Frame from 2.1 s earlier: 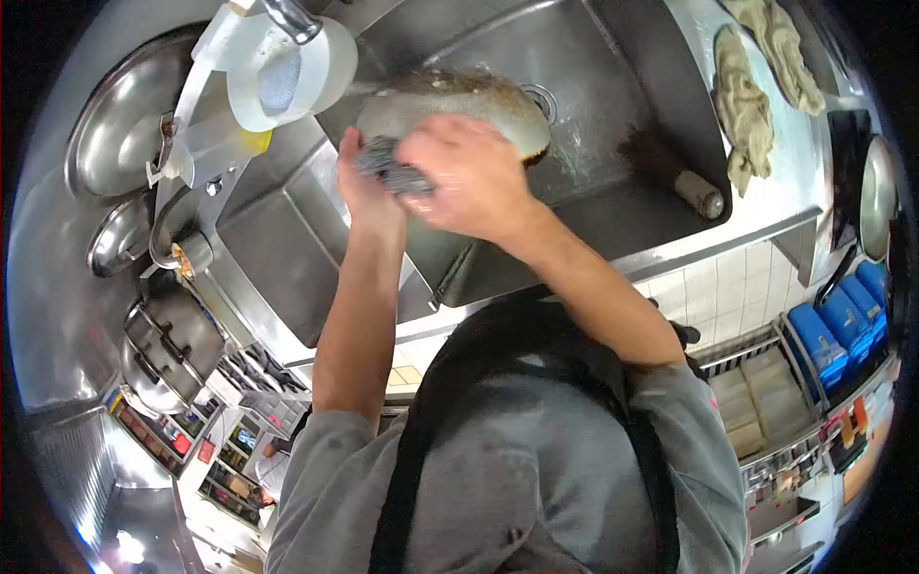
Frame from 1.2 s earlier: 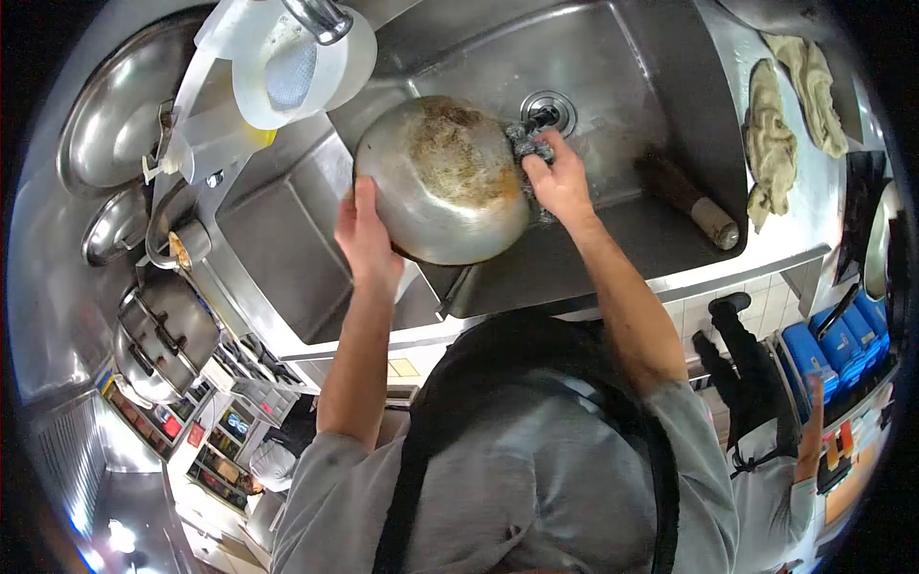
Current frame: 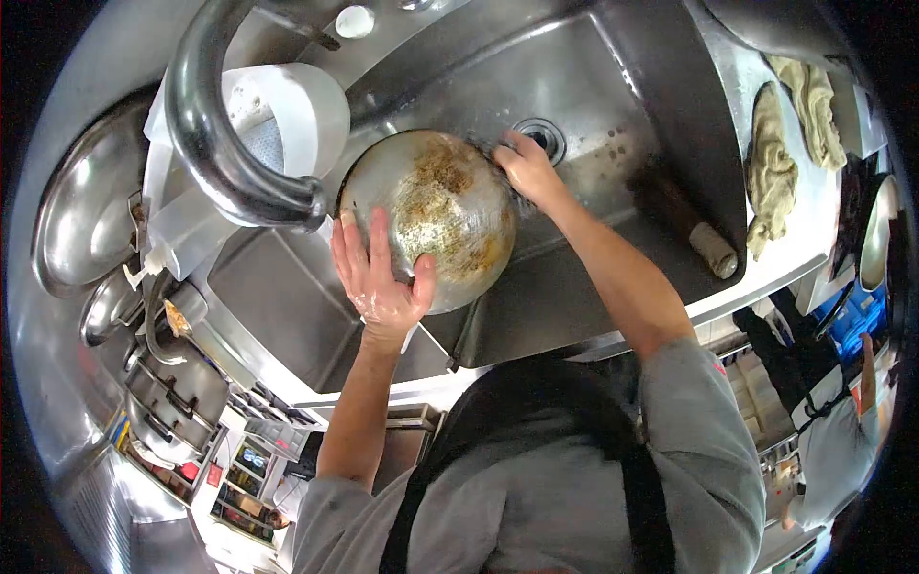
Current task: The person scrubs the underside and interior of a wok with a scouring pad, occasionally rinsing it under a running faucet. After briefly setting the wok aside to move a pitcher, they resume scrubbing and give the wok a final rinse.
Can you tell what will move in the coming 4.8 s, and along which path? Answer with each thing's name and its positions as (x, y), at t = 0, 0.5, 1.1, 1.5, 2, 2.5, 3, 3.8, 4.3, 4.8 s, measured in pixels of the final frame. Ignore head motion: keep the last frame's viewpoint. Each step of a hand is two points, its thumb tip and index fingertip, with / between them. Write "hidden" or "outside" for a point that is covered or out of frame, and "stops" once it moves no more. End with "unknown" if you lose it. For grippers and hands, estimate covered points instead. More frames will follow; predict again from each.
stained metal wok: (427, 218) (440, 238) (442, 234) (441, 233) (439, 232) (432, 240) (453, 241) (430, 242) (419, 246) (417, 256)
steel wool scouring pad: (504, 152) (379, 146) (450, 137) (448, 138) (505, 156) (468, 160) (349, 226) (342, 238) (339, 244) (367, 193)
left hand: (425, 255)/(376, 211) (444, 278)/(392, 236) (450, 287)/(392, 248) (453, 287)/(398, 246) (448, 278)/(391, 240) (454, 288)/(376, 251) (462, 282)/(371, 251) (454, 286)/(393, 255) (451, 293)/(435, 271) (448, 295)/(434, 273)
right hand: (504, 151)/(504, 142) (392, 164)/(396, 137) (441, 154)/(440, 135) (444, 153)/(446, 134) (477, 155)/(482, 135) (465, 174)/(469, 153) (389, 222)/(381, 189) (429, 164)/(426, 141) (349, 249)/(342, 231) (375, 206)/(367, 189)

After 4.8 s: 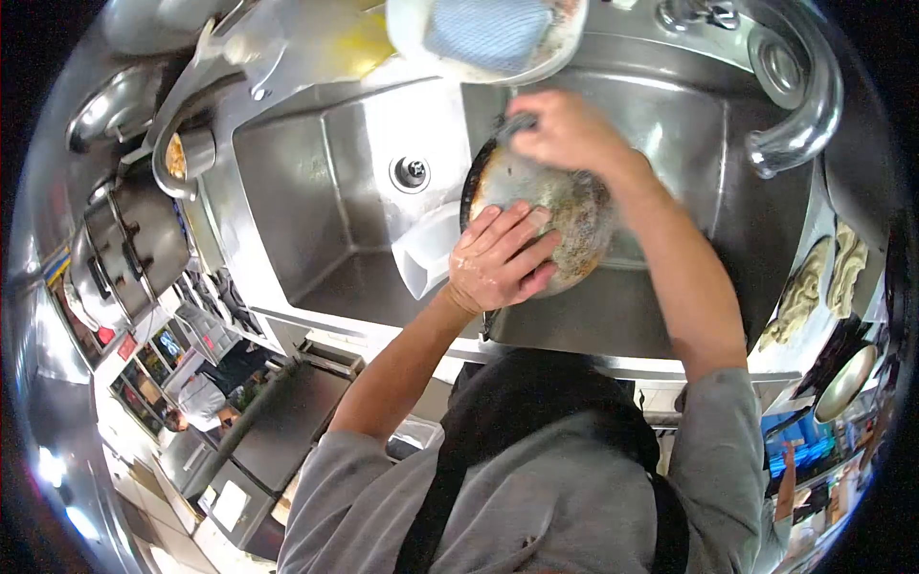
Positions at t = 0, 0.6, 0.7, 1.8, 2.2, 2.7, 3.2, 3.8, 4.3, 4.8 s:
stained metal wok: (538, 212) (530, 213) (534, 210) (566, 206) (563, 201) (575, 212) (606, 215) (636, 189) (585, 193) (572, 183)
steel wool scouring pad: (517, 128) (464, 181) (473, 150) (560, 108) (619, 163) (622, 208) (666, 192) (626, 215) (649, 180) (640, 162)
left hand: (547, 264)/(553, 237) (545, 267)/(555, 242) (546, 267)/(555, 236) (549, 263)/(532, 207) (548, 261)/(530, 209) (547, 244)/(513, 186) (564, 187)/(555, 169) (565, 150)/(593, 142) (529, 152)/(552, 140) (514, 138)/(535, 130)
right hand: (522, 144)/(513, 124) (479, 183)/(470, 160) (487, 161)/(472, 137) (564, 122)/(571, 98) (611, 164)/(612, 148) (626, 210)/(626, 198) (667, 205)/(672, 178) (626, 242)/(640, 208) (649, 198)/(660, 172) (636, 184)/(649, 160)

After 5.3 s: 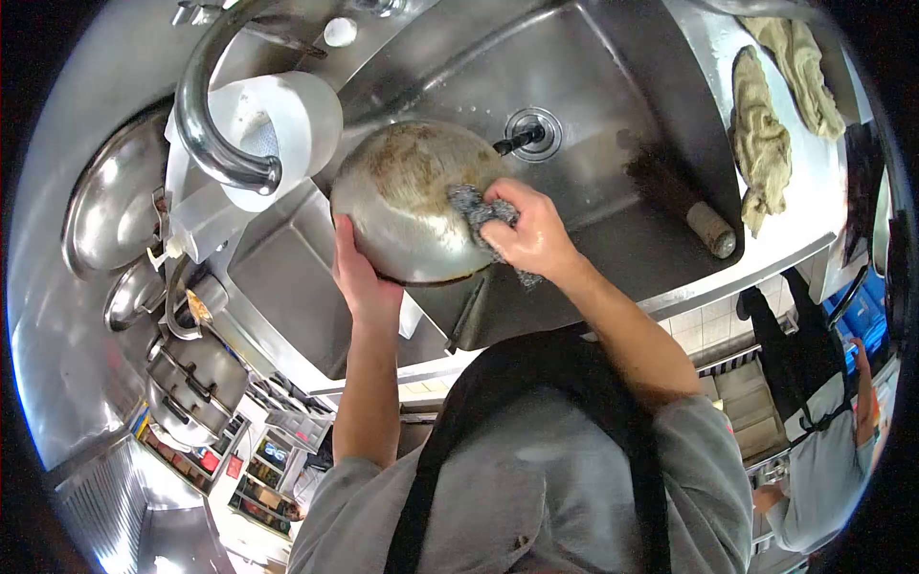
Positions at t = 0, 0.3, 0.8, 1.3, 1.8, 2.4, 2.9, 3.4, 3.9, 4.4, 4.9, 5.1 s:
stained metal wok: (419, 202) (420, 212) (427, 220) (426, 218) (421, 216) (423, 210) (425, 205) (422, 208) (420, 207) (419, 209) (418, 211) (418, 219)
steel wool scouring pad: (484, 215) (503, 203) (509, 211) (503, 177) (504, 188) (508, 183) (495, 149) (438, 118) (509, 155) (517, 167) (503, 155) (365, 158)
left hand: (339, 215)/(360, 201) (366, 243)/(351, 244) (432, 243)/(406, 199) (426, 242)/(388, 196) stops
right hand: (486, 219)/(487, 195) (503, 206)/(508, 184) (509, 211)/(517, 197) (506, 183)/(516, 168) (502, 194)/(513, 177) (499, 182)/(507, 167) (468, 138)/(471, 121) (426, 125)/(433, 113) (500, 157)/(504, 151) (507, 168)/(513, 156) (494, 150)/(498, 138) (371, 172)/(369, 145)

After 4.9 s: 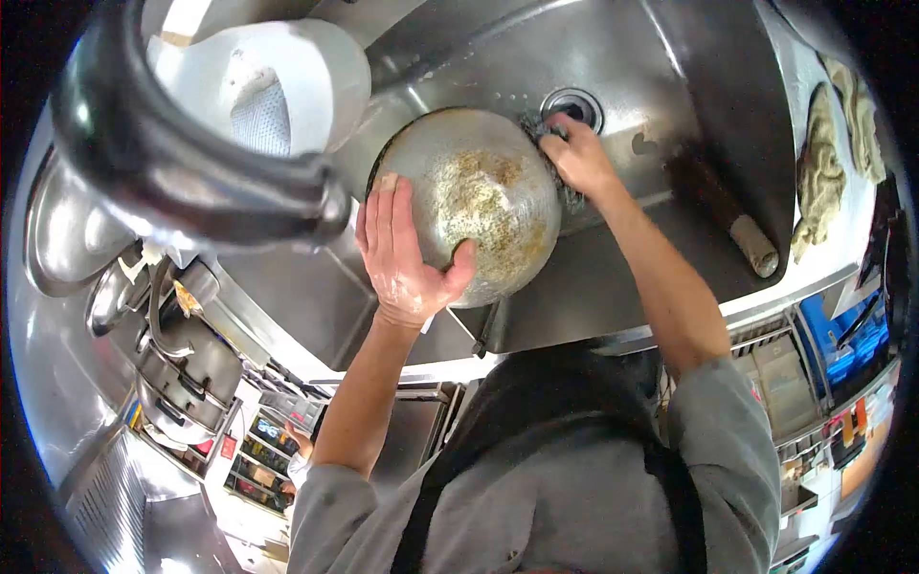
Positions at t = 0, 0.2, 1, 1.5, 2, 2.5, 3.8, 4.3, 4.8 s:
stained metal wok: (465, 207) (464, 217) (466, 207) (465, 205) (467, 216) (473, 227) (451, 156) (455, 133) (458, 127)
steel wool scouring pad: (549, 139) (393, 134) (509, 110) (563, 139) (375, 150) (577, 241) (554, 123) (548, 91) (526, 61)
left hand: (470, 239)/(403, 183) (465, 243)/(366, 193) (463, 235)/(350, 190) (465, 239)/(347, 192) (465, 239)/(349, 198) (432, 224)/(361, 202) (359, 167)/(378, 147) (352, 138)/(369, 117) (350, 126)/(365, 104)
right hand: (541, 133)/(542, 119) (402, 153)/(398, 118) (497, 106)/(501, 87) (553, 149)/(554, 130) (399, 171)/(395, 142) (568, 232)/(576, 212) (552, 116)/(555, 98) (529, 121)/(532, 100) (520, 64)/(524, 50)

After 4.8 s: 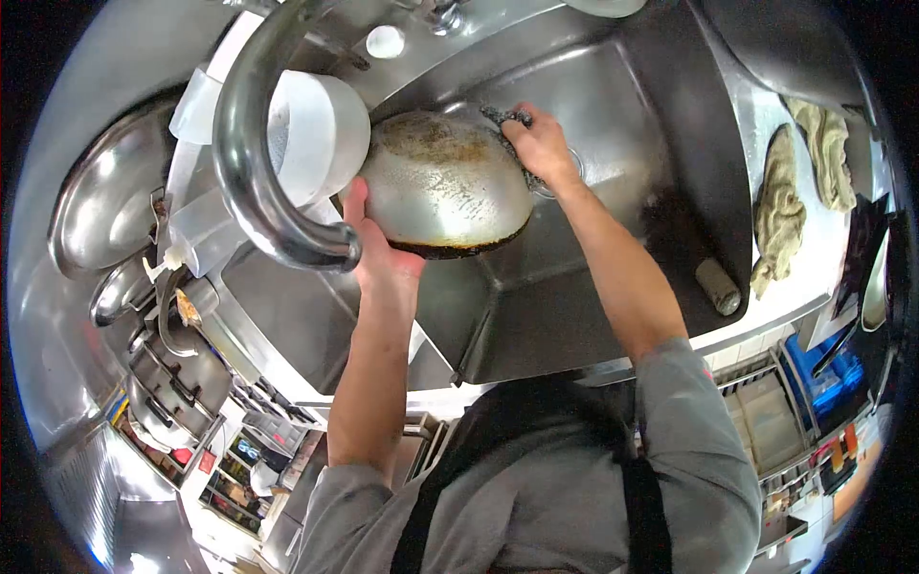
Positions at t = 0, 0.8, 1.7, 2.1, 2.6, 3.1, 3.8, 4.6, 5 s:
stained metal wok: (444, 184) (444, 189) (415, 276) (406, 307) (388, 299) (412, 302) (423, 286) stops
steel wool scouring pad: (510, 122) (522, 149) (520, 227) (308, 289) (335, 151) (271, 247) (443, 285) (391, 193) (412, 186)
left hand: (356, 177)/(369, 158) (359, 188)/(375, 178) (388, 322)/(398, 309) (418, 310)/(374, 277) (395, 304)/(365, 275) (396, 297)/(375, 273) (397, 290)/(376, 260) (396, 291)/(372, 259) (395, 286)/(369, 256)
right hand: (504, 126)/(509, 111) (517, 142)/(518, 140) (506, 234)/(511, 204) (316, 301)/(291, 270) (277, 161)/(278, 136) (261, 264)/(248, 217) (446, 294)/(448, 263) (399, 212)/(400, 182) (414, 208)/(422, 177)

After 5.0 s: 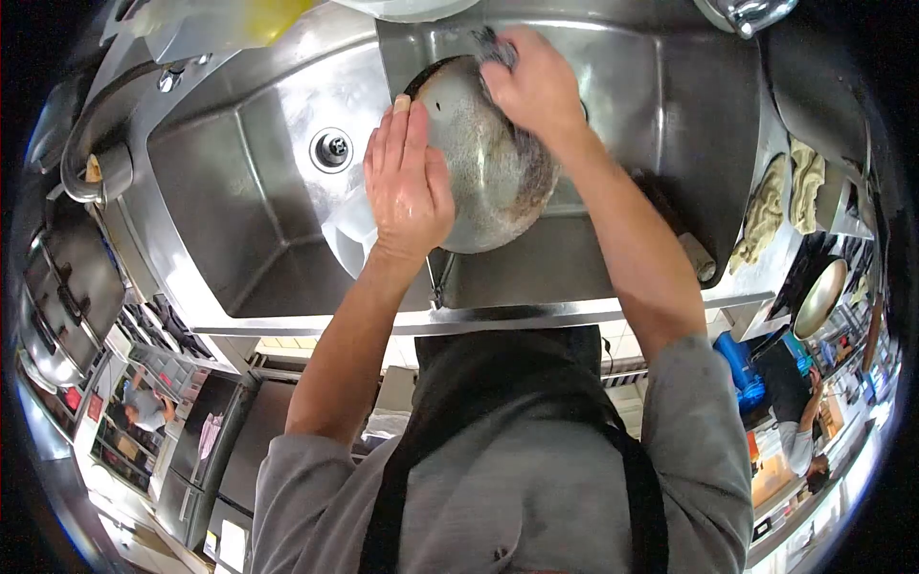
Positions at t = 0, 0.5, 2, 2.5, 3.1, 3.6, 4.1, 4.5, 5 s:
stained metal wok: (481, 155) (482, 150) (478, 151) (476, 153) (486, 149) (481, 151) (454, 182) (440, 180) (440, 193)
steel wool scouring pad: (494, 52) (523, 51) (523, 126) (494, 148) (560, 101) (549, 108) (545, 83) (543, 66) (458, 73)
left hand: (430, 151)/(416, 103) (432, 155)/(419, 106) (427, 150)/(414, 102) (431, 149)/(416, 100) (428, 151)/(417, 100) (423, 152)/(412, 101) (428, 147)/(385, 103) (394, 140)/(364, 109) (388, 147)/(368, 118)
right hand: (488, 73)/(506, 49) (520, 76)/(532, 58) (521, 137)/(533, 109) (480, 160)/(495, 128) (546, 101)/(553, 87) (545, 108)/(556, 90) (541, 85)/(546, 64) (525, 73)/(529, 49) (461, 82)/(458, 56)

